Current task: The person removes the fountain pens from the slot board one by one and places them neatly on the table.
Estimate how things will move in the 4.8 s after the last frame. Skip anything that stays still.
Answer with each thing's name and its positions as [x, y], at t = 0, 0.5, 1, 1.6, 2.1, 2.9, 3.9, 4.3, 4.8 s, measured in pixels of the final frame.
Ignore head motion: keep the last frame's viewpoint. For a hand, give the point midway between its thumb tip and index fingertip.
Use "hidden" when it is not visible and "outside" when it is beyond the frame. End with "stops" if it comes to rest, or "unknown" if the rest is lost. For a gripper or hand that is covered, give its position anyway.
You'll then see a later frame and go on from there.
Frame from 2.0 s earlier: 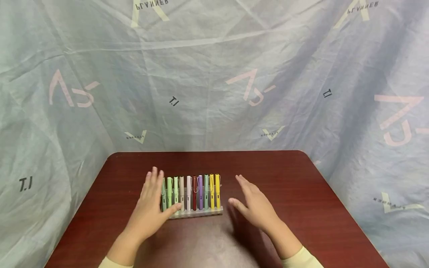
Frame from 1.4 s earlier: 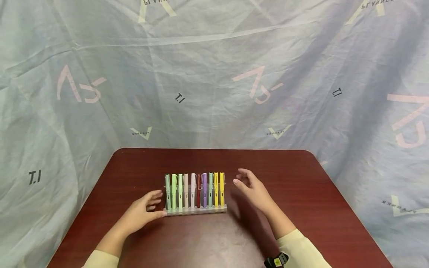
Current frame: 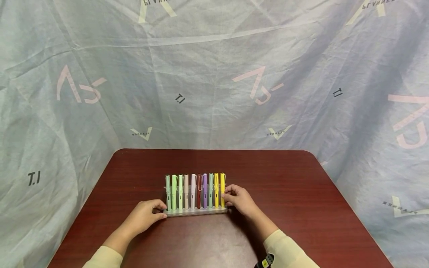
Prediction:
yellow fountain pen: [223, 191] [234, 179] [231, 197] [230, 201] stops
yellow fountain pen: [217, 191] [217, 191] [217, 191] [217, 191] [217, 191] [217, 191] [233, 181] [239, 190] [238, 200]
right hand: [225, 195] [235, 183] [233, 198] [232, 202] [232, 200] [219, 195] [232, 183] [238, 191] [237, 201]

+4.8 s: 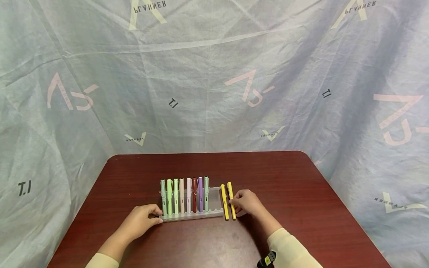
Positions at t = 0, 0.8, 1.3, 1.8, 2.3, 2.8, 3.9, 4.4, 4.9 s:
gray-green fountain pen: [206, 194] [206, 194] [206, 194] [206, 194] [207, 194] [208, 192] [234, 188] [236, 196] [236, 200]
right hand: [233, 203] [233, 203] [232, 196] [213, 197] [208, 200] [210, 196] [236, 190] [238, 198] [238, 203]

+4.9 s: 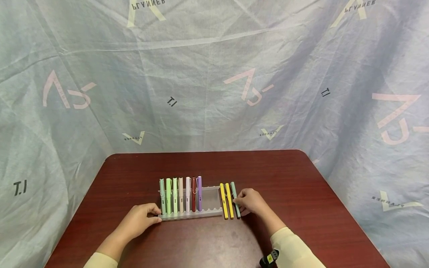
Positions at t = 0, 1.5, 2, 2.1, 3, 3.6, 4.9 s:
purple fountain pen: [200, 194] [200, 194] [200, 194] [200, 194] [200, 193] [210, 187] [238, 191]
right hand: [237, 202] [236, 192] [216, 196] [212, 197] [202, 199] [211, 190] [240, 193]

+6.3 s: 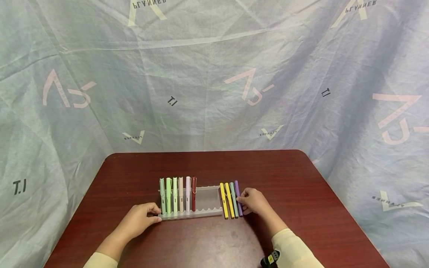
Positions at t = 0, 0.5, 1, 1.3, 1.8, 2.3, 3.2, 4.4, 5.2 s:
dark red fountain pen: [194, 194] [194, 194] [194, 194] [194, 194] [194, 194] [194, 194] [195, 192] [219, 189] [239, 189]
right hand: [241, 200] [241, 199] [241, 194] [233, 189] [211, 195] [197, 198] [196, 196] [220, 192] [240, 191]

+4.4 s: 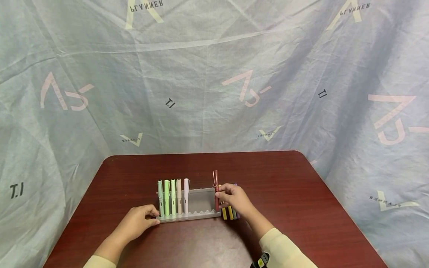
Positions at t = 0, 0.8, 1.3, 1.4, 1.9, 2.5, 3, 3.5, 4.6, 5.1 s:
dark red fountain pen: [217, 191] [236, 190] [242, 198] [243, 199] [242, 202] [242, 201] [241, 200] stops
right hand: [218, 194] [238, 192] [245, 199] [245, 201] [245, 203] [245, 202] [236, 195] [212, 198] [187, 203] [190, 197]

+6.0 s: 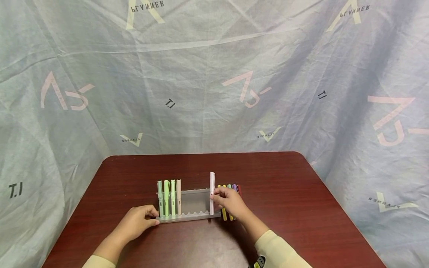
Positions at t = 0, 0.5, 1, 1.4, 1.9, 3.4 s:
pale pinkish-white fountain pen: [212, 194] [223, 193] [241, 193] [246, 200] [245, 201] [244, 196]
right hand: [213, 197] [224, 196] [241, 196] [248, 203] [247, 204] [209, 198]

